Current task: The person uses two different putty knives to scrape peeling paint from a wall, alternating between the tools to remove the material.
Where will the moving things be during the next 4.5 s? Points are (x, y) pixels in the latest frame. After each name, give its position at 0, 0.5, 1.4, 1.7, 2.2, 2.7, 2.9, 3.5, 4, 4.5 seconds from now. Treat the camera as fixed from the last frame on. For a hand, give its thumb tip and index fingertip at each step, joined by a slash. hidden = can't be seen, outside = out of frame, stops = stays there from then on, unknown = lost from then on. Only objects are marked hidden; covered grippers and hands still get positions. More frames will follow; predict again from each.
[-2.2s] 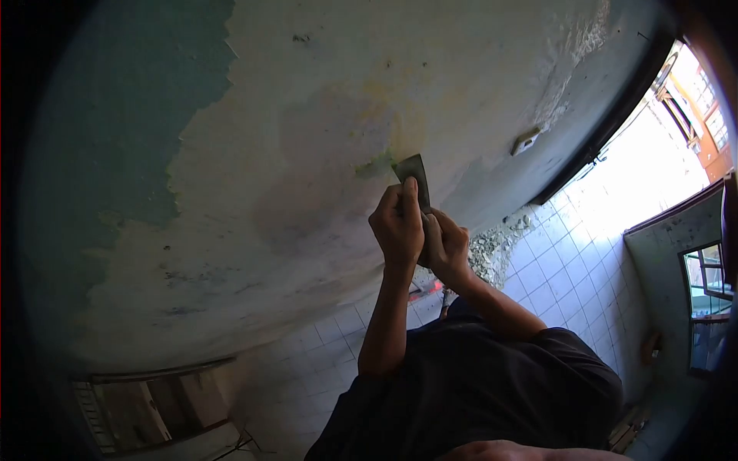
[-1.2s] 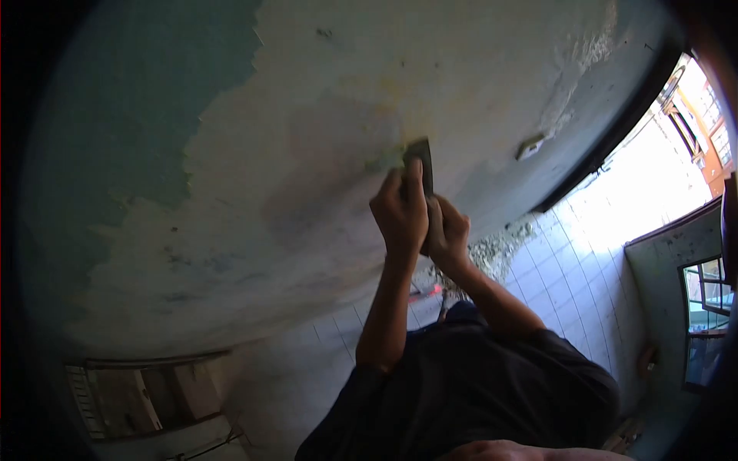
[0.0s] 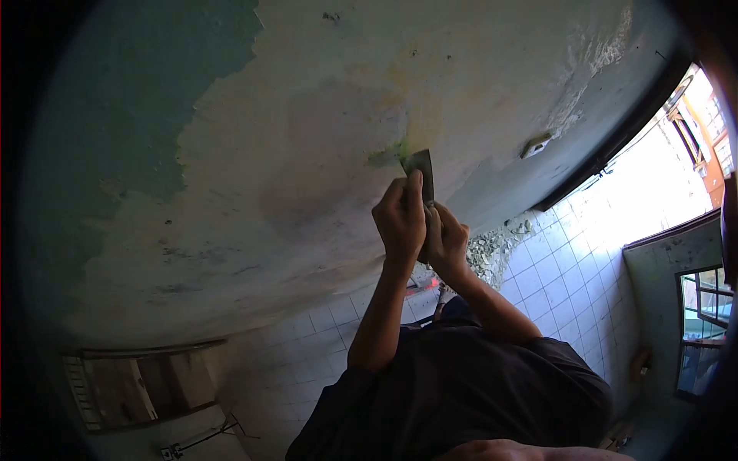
putty knife with wide triangular blade: (427, 188) (425, 193) (418, 194) (413, 199) (406, 196) (397, 186) (403, 200) (419, 263) (401, 250) (401, 249)
dark-bladed putty knife: (422, 256) (421, 260) (415, 258) (412, 260) (405, 260) (395, 259) (400, 269) (401, 301) (350, 271) (357, 258)
left hand: (417, 173)/(416, 194) (415, 177)/(414, 194) (406, 180)/(409, 200) (402, 182)/(402, 203) (394, 184)/(393, 205) (384, 177)/(382, 201) (393, 183)/(391, 206) (410, 251)/(408, 264) (378, 229)/(373, 238) (375, 227)/(364, 231)
right hand: (432, 211)/(426, 205) (428, 215)/(423, 209) (421, 218)/(417, 212) (415, 220)/(410, 216) (410, 219)/(405, 217) (398, 214)/(393, 214) (408, 219)/(404, 220) (435, 271)/(428, 272) (411, 264)/(407, 287) (410, 269)/(397, 282)

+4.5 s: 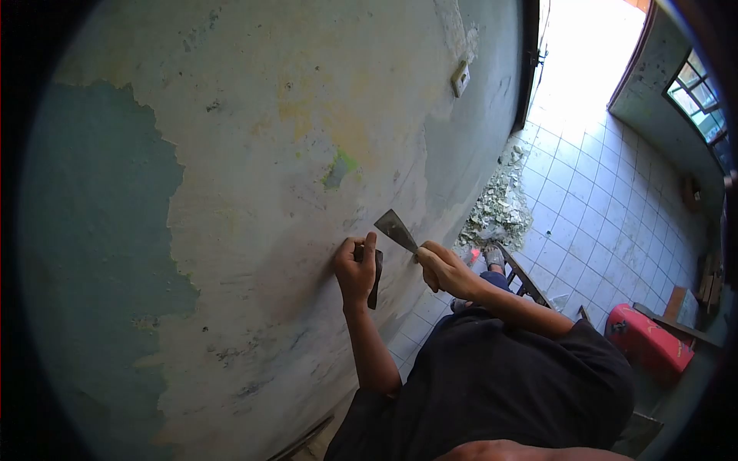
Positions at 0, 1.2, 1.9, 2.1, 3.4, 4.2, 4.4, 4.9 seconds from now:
putty knife with wide triangular blade: (405, 239) (386, 207) (385, 196) (387, 195) (383, 175) (385, 197) stops
dark-bladed putty knife: (376, 271) (389, 236) (388, 231) (389, 230) (394, 218) (400, 236) (402, 236) (405, 244)
left hand: (373, 236)/(368, 245) (377, 191)/(373, 210) (369, 186)/(375, 204) (371, 185)/(378, 202) (363, 165)/(374, 177) (367, 183)/(375, 190) (367, 181)/(374, 191) (372, 186)/(376, 196)
right hand: (422, 250)/(421, 268) (398, 224)/(402, 242) (404, 217)/(395, 223) (404, 216)/(394, 225) (401, 198)/(395, 203) (402, 214)/(398, 224) (402, 214)/(398, 222) (403, 213)/(398, 217)

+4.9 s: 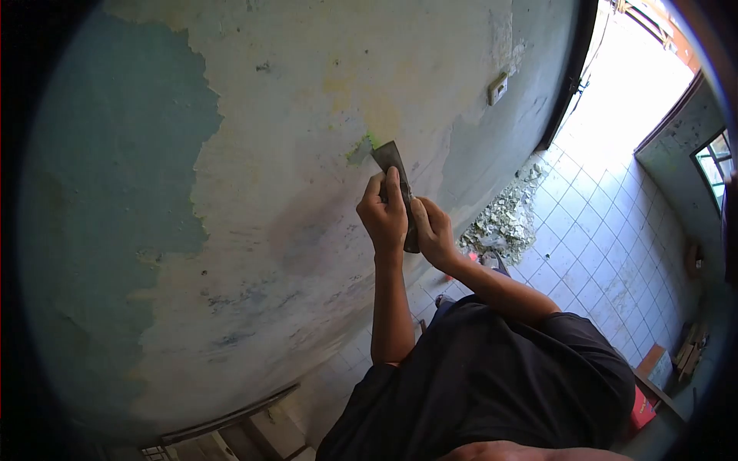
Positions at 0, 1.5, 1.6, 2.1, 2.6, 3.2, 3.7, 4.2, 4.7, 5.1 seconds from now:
dark-bladed putty knife: (411, 232) (410, 234) (409, 234) (408, 234) (408, 236) (407, 239) (403, 237) (401, 243) stops
left hand: (393, 171)/(393, 181) (389, 172)/(392, 182) (390, 170)/(393, 181) (388, 170)/(391, 180) (389, 165)/(388, 182) (388, 172)/(390, 186) (384, 171)/(387, 186) (385, 170)/(383, 192) (383, 176)/(383, 195) (379, 161)/(379, 180)
right hand: (415, 202)/(409, 205) (414, 206)/(407, 211) (413, 206)/(406, 211) (411, 205)/(405, 215) (409, 201)/(399, 214) (410, 209)/(405, 215) (405, 206)/(400, 212) (409, 205)/(397, 222) (405, 212)/(395, 226) (401, 198)/(392, 210)

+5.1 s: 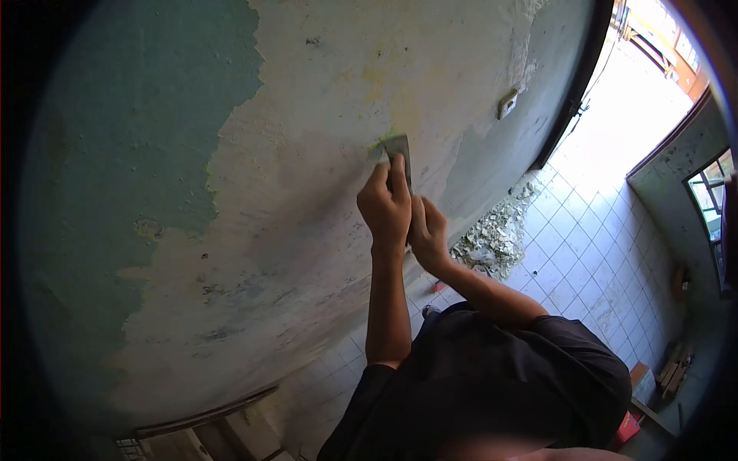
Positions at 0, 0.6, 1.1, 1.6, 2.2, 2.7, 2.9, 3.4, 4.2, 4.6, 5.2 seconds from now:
putty knife with wide triangular blade: (407, 174) (412, 186) (409, 173) (405, 195) (404, 186) (401, 196) (400, 195) (398, 173) (394, 192) (386, 184) (390, 194)
dark-bladed putty knife: (412, 246) (417, 242) (411, 248) (405, 254) (403, 255) (402, 256) (401, 255) (401, 255) (401, 255) (344, 260) (396, 256)
left hand: (400, 158)/(397, 178) (404, 172)/(404, 188) (403, 165)/(401, 186) (396, 177)/(393, 200) (396, 169)/(393, 194) (392, 176)/(389, 200) (391, 175)/(388, 199) (394, 164)/(389, 190) (384, 173)/(384, 198) (386, 170)/(376, 193) (384, 179)/(380, 200)
right hand: (414, 198)/(403, 209) (422, 208)/(413, 218) (418, 204)/(407, 221) (416, 216)/(403, 234) (413, 211)/(402, 224) (411, 217)/(401, 234) (409, 216)/(399, 235) (410, 210)/(394, 224) (406, 213)/(396, 234) (400, 216)/(382, 235) (400, 216)/(392, 233)

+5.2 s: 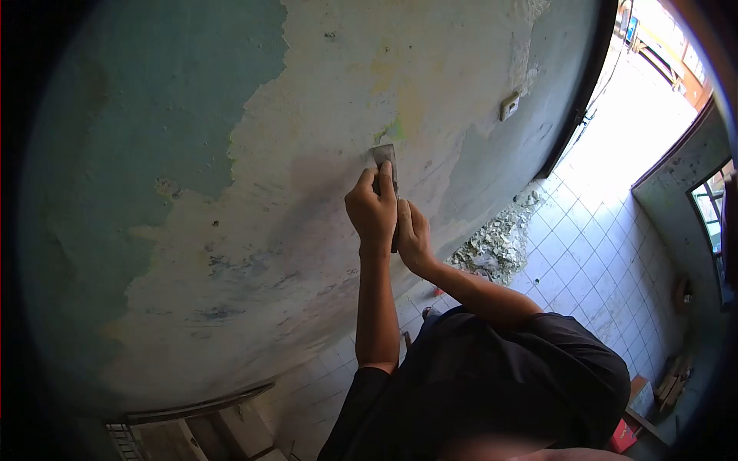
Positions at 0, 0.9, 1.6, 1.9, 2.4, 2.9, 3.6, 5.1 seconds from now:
putty knife with wide triangular blade: (393, 180) (414, 174) (411, 165) (412, 163) (412, 170) (404, 168) stops
dark-bladed putty knife: (395, 237) (368, 193) (369, 191) (368, 196) (368, 198) (367, 201) stops
left hand: (388, 164)/(383, 184) (364, 160)/(357, 184) (364, 161)/(357, 184) (364, 163)/(357, 186) (363, 164)/(356, 187) (365, 173)/(352, 195) (378, 174)/(357, 193) (380, 172)/(356, 191)
right hand: (402, 202)/(394, 219) (428, 191)/(422, 177) (423, 189)/(418, 166) (425, 188)/(421, 164) (426, 191)/(420, 168) (417, 192)/(412, 169) (416, 190)/(410, 166) (424, 182)/(416, 160)

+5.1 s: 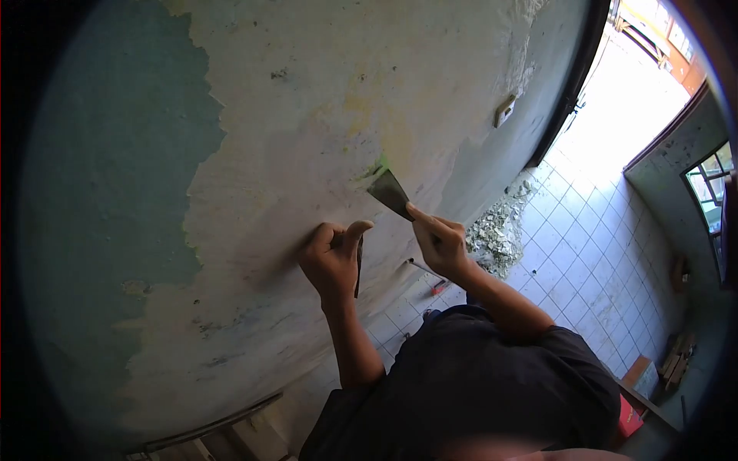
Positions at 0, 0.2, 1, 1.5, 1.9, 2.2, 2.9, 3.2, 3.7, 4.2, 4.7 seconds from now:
putty knife with wide triangular blade: (399, 205) (399, 200) (400, 200) (396, 207) (385, 198) (393, 210) (403, 199) (412, 192) stops
dark-bladed putty knife: (359, 257) (359, 257) (359, 260) (359, 262) (358, 263) (358, 262) (409, 250) (413, 254) (416, 249) stops
left hand: (369, 220)/(343, 240) (372, 221)/(345, 242) (373, 224)/(346, 242) (373, 224)/(345, 243) (374, 226)/(345, 244) (374, 225)/(346, 241) (395, 186)/(395, 212) (405, 184)/(403, 205) (404, 179)/(402, 198) (401, 173)/(399, 198) (398, 175)/(398, 198)
right hand: (418, 220)/(409, 199) (420, 221)/(409, 200) (419, 222)/(409, 200) (413, 225)/(405, 202) (407, 215)/(396, 190) (413, 227)/(403, 205) (420, 224)/(415, 199) (421, 219)/(418, 195) (423, 213)/(418, 190) stops

